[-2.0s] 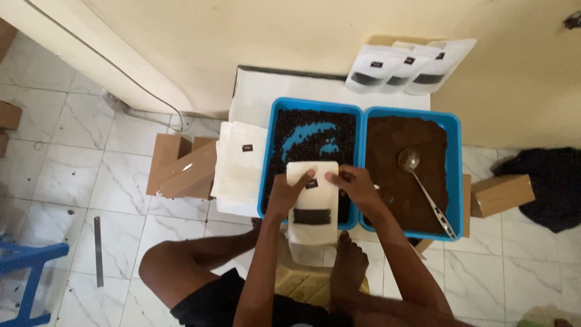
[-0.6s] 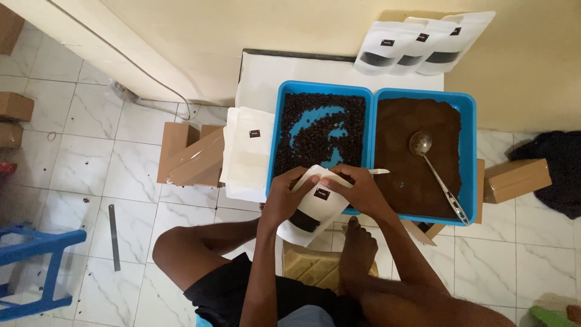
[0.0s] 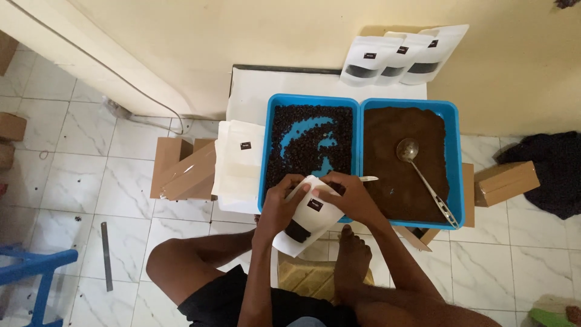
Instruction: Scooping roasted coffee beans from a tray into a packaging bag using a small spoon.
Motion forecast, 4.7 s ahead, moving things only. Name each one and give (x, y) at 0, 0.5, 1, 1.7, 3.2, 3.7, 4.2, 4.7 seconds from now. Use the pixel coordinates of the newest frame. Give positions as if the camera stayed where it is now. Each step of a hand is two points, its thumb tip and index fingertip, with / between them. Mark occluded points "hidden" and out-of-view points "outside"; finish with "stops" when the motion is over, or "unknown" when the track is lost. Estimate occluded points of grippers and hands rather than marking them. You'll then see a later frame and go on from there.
white window pouch filled with coffee beans: (307, 215) (304, 218) (302, 219) (302, 217) (294, 219) (290, 221) (282, 219) (291, 218)
left hand: (310, 186)/(309, 182) (307, 187)/(306, 187) (306, 189)/(305, 189) (304, 184)/(305, 187) (300, 188)/(301, 198) (296, 190)/(296, 197) (287, 187)/(288, 194) (301, 189)/(300, 197)
right hand: (316, 190)/(315, 187) (310, 190)/(312, 189) (308, 187)/(310, 192) (311, 188)/(314, 193) (302, 201)/(307, 200) (302, 202)/(308, 204) (309, 203)/(314, 208) (305, 200)/(301, 194)

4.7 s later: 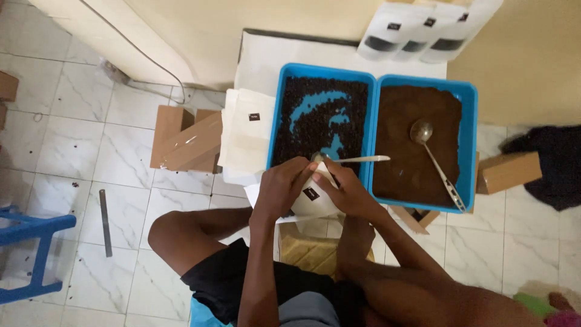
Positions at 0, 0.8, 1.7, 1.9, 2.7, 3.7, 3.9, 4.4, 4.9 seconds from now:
white window pouch filled with coffee beans: (302, 194) (305, 194) (292, 190) (287, 187) (292, 179) (329, 156) (333, 149) (342, 172) (339, 172)
left hand: (316, 166)/(314, 174) (316, 162)/(314, 170) (297, 157)/(295, 162) (291, 155)/(292, 159) (279, 152)/(283, 162) (311, 132)/(307, 142) (314, 120)/(316, 134) (347, 129)/(325, 155) (330, 146)/(305, 168)
right hand: (317, 177)/(312, 171) (317, 176)/(312, 169) (313, 182)/(319, 184) (314, 186)/(317, 183) (317, 177)/(326, 183) (357, 127)/(359, 138) (364, 119)/(361, 129) (342, 136)/(335, 137) (343, 151)/(333, 156)

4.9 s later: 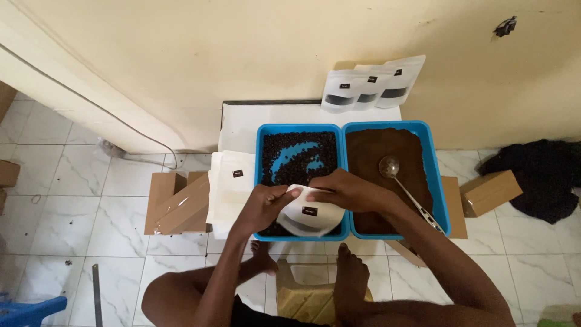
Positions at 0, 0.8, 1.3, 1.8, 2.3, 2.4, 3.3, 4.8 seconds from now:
white window pouch filled with coffee beans: (310, 212) (309, 189) (315, 174) (301, 116) (315, 94) (315, 91) (320, 89) (320, 87)
left hand: (297, 190)/(279, 212) (305, 193)/(308, 190) (303, 184)/(306, 169) (296, 132)/(289, 123) (308, 106)/(306, 93) (309, 105)/(306, 93) (315, 103)/(312, 92) (313, 98)/(311, 88)
right hand: (311, 193)/(304, 198) (323, 160)/(313, 158) (330, 155)/(325, 153) (360, 156)/(356, 155) (354, 172)/(346, 174) (353, 175)/(345, 176) (348, 179)/(339, 182) (344, 185)/(336, 186)

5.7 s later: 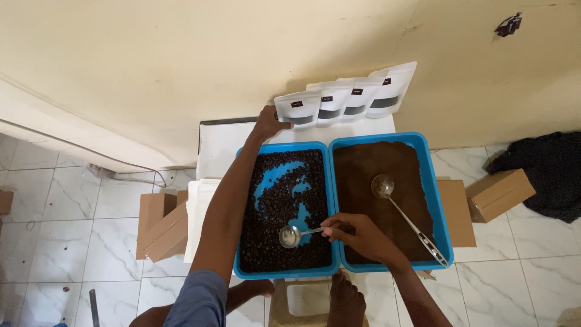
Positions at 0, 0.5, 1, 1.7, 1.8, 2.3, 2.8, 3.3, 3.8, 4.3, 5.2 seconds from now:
empty white window pouch: (205, 209) (205, 209) (205, 209) (205, 209) (205, 209) (201, 227) (235, 247) (272, 255) (273, 278) (272, 282) (306, 235)
left hand: (292, 126)/(290, 111) (291, 123)/(289, 110) (278, 132)/(276, 108) (212, 236)/(191, 234) (214, 235)/(192, 235) (190, 236)/(180, 234) (212, 250)/(205, 238) (244, 264)/(242, 254) (243, 281)/(242, 271) (242, 296)/(237, 281) (265, 253)/(260, 248)
right hand: (324, 229)/(318, 224) (327, 229)/(321, 224) (332, 228)/(327, 223) (305, 245)/(305, 240) (304, 243)/(305, 239) (298, 246)/(298, 244) (277, 238)/(288, 201) (292, 233)/(299, 209) (301, 255)/(301, 244) (306, 277)/(303, 251) (348, 235)/(337, 227)

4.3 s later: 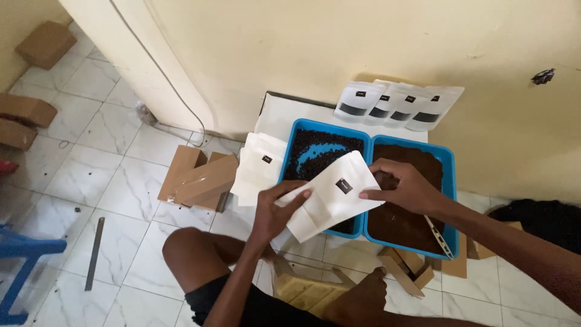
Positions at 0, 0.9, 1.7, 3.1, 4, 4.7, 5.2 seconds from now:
empty white window pouch: (330, 195) (357, 177) (347, 191) (340, 192) (352, 198) (354, 200) (349, 193)
left hand: (311, 193)/(308, 183) (321, 181)/(313, 181) (311, 182)/(308, 188) (298, 179)/(298, 194) (304, 189)/(312, 177) (312, 199)/(314, 179) (305, 192)/(308, 174)
right hand: (362, 193)/(361, 178) (395, 178)/(386, 173) (395, 195)/(374, 190) (364, 194)/(363, 193) (379, 213)/(374, 204) (382, 220)/(373, 203) (386, 191)/(374, 194)

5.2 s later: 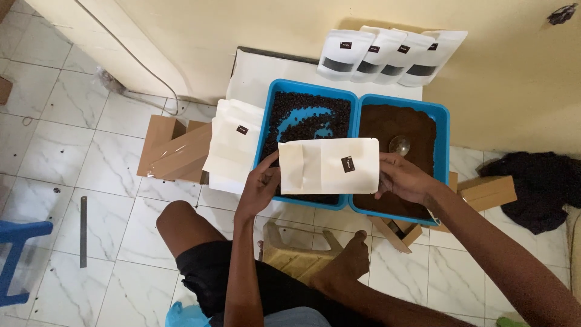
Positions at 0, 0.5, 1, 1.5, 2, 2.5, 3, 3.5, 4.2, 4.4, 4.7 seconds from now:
empty white window pouch: (329, 166) (329, 169) (330, 169) (337, 176) (337, 172) (323, 165) (313, 160) (320, 155) (316, 166) (316, 169) (313, 171)
left hand: (278, 169)/(282, 148) (281, 169)/(282, 147) (279, 168)/(284, 147) (278, 166)/(289, 149) (292, 165)/(279, 183) (274, 164)/(271, 183) (266, 160)/(264, 175) (259, 154)/(274, 165) (261, 159)/(274, 147) (262, 160)/(276, 152) (260, 162)/(269, 174)
right hand: (369, 163)/(356, 165) (355, 176)/(354, 174) (363, 152)/(342, 169) (365, 174)/(348, 176) (367, 171)/(357, 183) (381, 151)/(356, 160) (369, 162)/(350, 161) (345, 161)/(341, 170) (342, 176)/(338, 176) (343, 183)/(335, 169) (341, 188)/(328, 160)

